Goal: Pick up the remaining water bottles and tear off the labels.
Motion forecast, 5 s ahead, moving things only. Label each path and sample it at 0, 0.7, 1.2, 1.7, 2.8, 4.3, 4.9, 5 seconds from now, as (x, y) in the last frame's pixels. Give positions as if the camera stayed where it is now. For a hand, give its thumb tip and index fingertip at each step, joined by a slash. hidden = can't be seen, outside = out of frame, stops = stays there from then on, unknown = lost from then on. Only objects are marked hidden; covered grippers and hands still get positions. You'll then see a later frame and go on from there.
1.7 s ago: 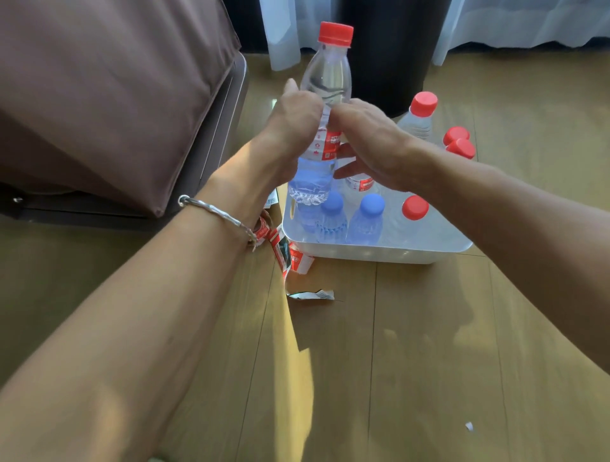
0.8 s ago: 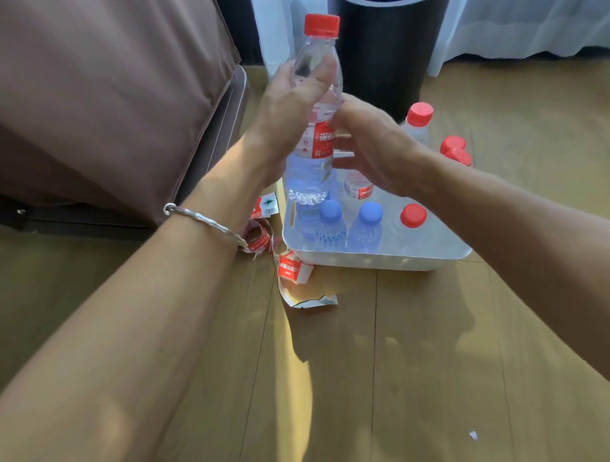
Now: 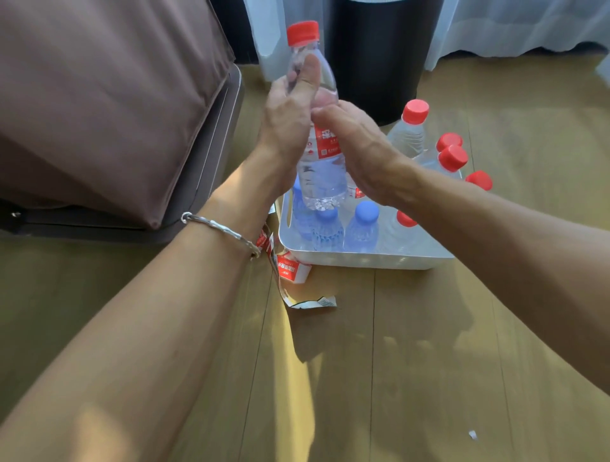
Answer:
clear water bottle with red cap and red label: (316, 122) (329, 126) (302, 124) (325, 130) (329, 126) (298, 103) (316, 123) (312, 120)
left hand: (310, 63)/(323, 90) (337, 66)/(335, 87) (287, 55)/(310, 86) (332, 68)/(328, 83) (327, 71)/(339, 89) (264, 34)/(305, 70) (292, 53)/(324, 83) (297, 49)/(324, 89)
right hand: (299, 115)/(299, 122) (320, 108)/(310, 120) (301, 114)/(293, 130) (323, 125)/(317, 126) (333, 123)/(324, 122) (336, 130)/(310, 103) (318, 137)/(310, 126) (317, 133)/(306, 128)

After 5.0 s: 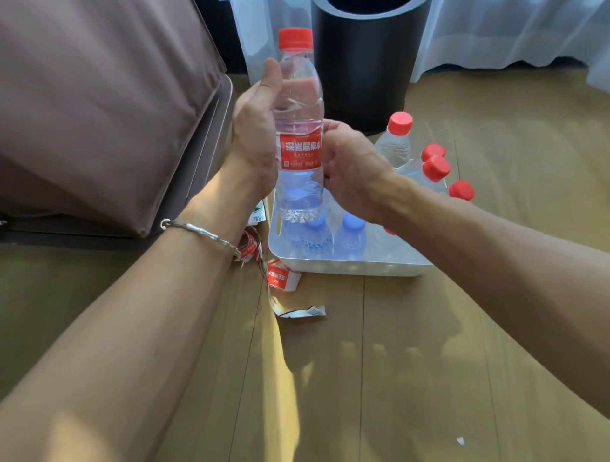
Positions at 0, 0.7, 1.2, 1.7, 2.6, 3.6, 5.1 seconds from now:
clear water bottle with red cap and red label: (299, 131) (309, 151) (302, 154) (314, 154) (309, 147) (294, 130) (307, 137)
left hand: (283, 64)/(311, 102) (302, 79)/(305, 107) (324, 91)/(300, 97) (341, 90)/(310, 94) (269, 88)/(303, 103) (293, 128)/(307, 124) (311, 132)/(278, 100)
right hand: (304, 144)/(293, 139) (307, 147)/(298, 154) (298, 141)/(282, 156) (315, 141)/(292, 136) (298, 184)/(289, 177) (294, 148)/(308, 107) (318, 118)/(301, 139)

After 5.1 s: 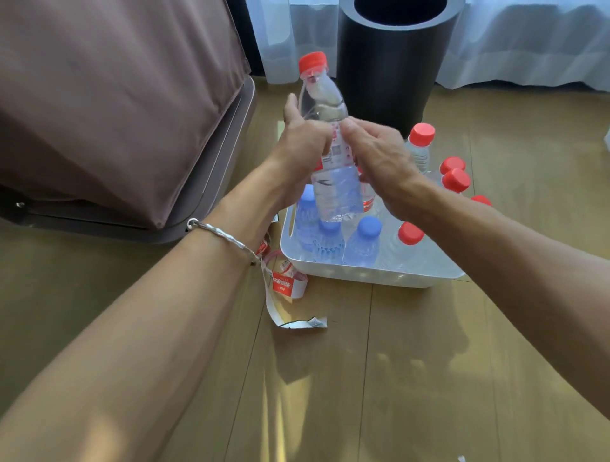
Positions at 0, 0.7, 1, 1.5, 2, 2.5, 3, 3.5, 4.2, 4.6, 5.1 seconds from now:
clear water bottle with red cap and red label: (329, 141) (340, 122) (331, 139) (335, 145) (323, 140) (337, 137) (326, 144) (313, 164) (348, 193) (304, 181) (326, 161)
left hand: (333, 136)/(301, 102) (359, 107)/(353, 87) (348, 120)/(349, 99) (360, 127)/(358, 94) (331, 114)/(339, 102) (356, 116)/(336, 77) (336, 118)/(336, 112) (322, 114)/(324, 142) (346, 134)/(350, 161) (294, 131)/(312, 154) (336, 103)/(335, 130)
right hand: (343, 122)/(324, 142) (347, 126)/(322, 126) (340, 140)/(318, 142) (333, 136)/(318, 131) (330, 137)/(311, 142) (332, 133)/(319, 125) (322, 150)/(330, 117) (314, 149)/(320, 139) (347, 134)/(355, 164) (317, 161)/(339, 189) (334, 138)/(315, 167)

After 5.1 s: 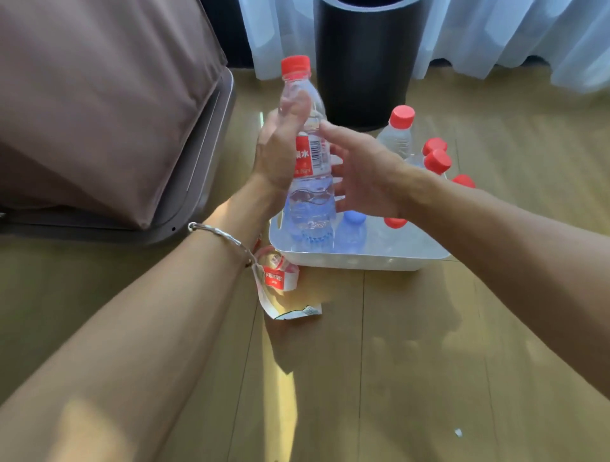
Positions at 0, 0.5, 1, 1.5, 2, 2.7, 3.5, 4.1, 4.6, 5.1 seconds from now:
clear water bottle with red cap and red label: (307, 151) (293, 120) (293, 94) (291, 114) (299, 111) (340, 107) (328, 124) (346, 168) (331, 196) (331, 196)
blue-tinted water bottle with blue cap: (317, 239) (317, 239) (317, 239) (317, 239) (317, 239) (317, 239) (317, 239) (317, 239) (317, 230) (308, 216)
left hand: (311, 91)/(314, 119) (295, 65)/(291, 89) (310, 40)/(291, 52) (303, 64)/(286, 71) (318, 60)/(307, 72) (321, 92)/(310, 131) (313, 140)/(318, 149) (297, 183)/(311, 188) (325, 213)/(321, 200) (317, 183)/(304, 172)
right hand: (312, 127)/(297, 158) (305, 128)/(291, 149) (300, 152)/(292, 139) (305, 133)/(292, 142) (307, 161)/(302, 156) (294, 153)/(326, 126) (314, 164)/(339, 126) (325, 182)/(347, 152) (340, 165)/(334, 163) (340, 222)/(338, 200)

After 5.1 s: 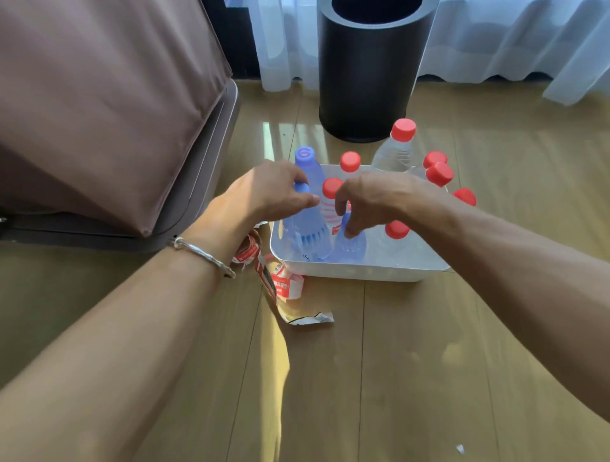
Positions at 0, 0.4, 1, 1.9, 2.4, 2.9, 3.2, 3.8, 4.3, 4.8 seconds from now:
blue-tinted water bottle with blue cap: (350, 241) (348, 224) (346, 97) (334, 109) (345, 113) (344, 107) (345, 99) (346, 98) (345, 106) (328, 186)
blue-tinted water bottle with blue cap: (310, 226) (313, 231) (321, 237) stops
left hand: (319, 193)/(306, 182) (332, 195)/(324, 200) (366, 139)/(348, 133) (327, 151)/(335, 144) (334, 146)/(345, 154) (323, 138)/(341, 127) (335, 129)/(341, 123) (316, 138)/(336, 113) (323, 135)/(336, 121) (344, 156)/(349, 183)
right hand: (341, 232)/(339, 210) (341, 202)/(338, 186) outside/(363, 27) (340, 73)/(324, 114) (318, 91)/(324, 121) (318, 86)/(328, 113) (318, 77)/(327, 109) (319, 79)/(324, 111) (319, 90)/(329, 110) (334, 212)/(304, 175)

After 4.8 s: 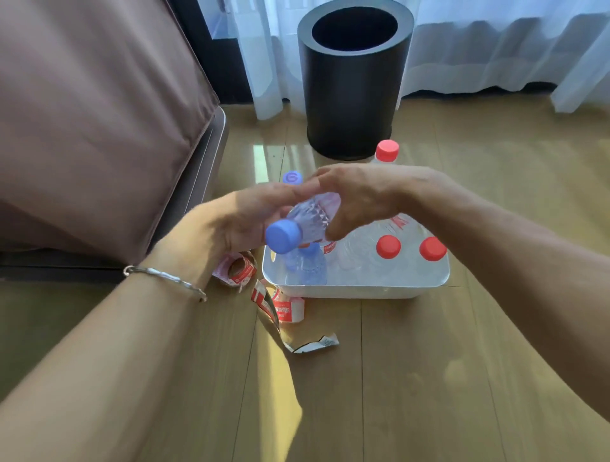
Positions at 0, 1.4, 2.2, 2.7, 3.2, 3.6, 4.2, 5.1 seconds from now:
blue-tinted water bottle with blue cap: (313, 215) (300, 208) (301, 214) (303, 217) (296, 217) (297, 214) (304, 217) (305, 213)
left hand: (328, 184)/(336, 208) (323, 190)/(328, 164) (328, 209)/(329, 176) (332, 205)/(330, 178) (325, 213)/(330, 175) (326, 212)/(336, 178) (331, 223)/(327, 165) (331, 164)/(327, 163)
right hand: (323, 237)/(292, 201) (312, 171)/(298, 128) (308, 191)/(294, 145) (306, 191)/(310, 144) (307, 198)/(291, 157) (309, 196)/(295, 157) (315, 173)/(299, 154) (317, 161)/(303, 153)

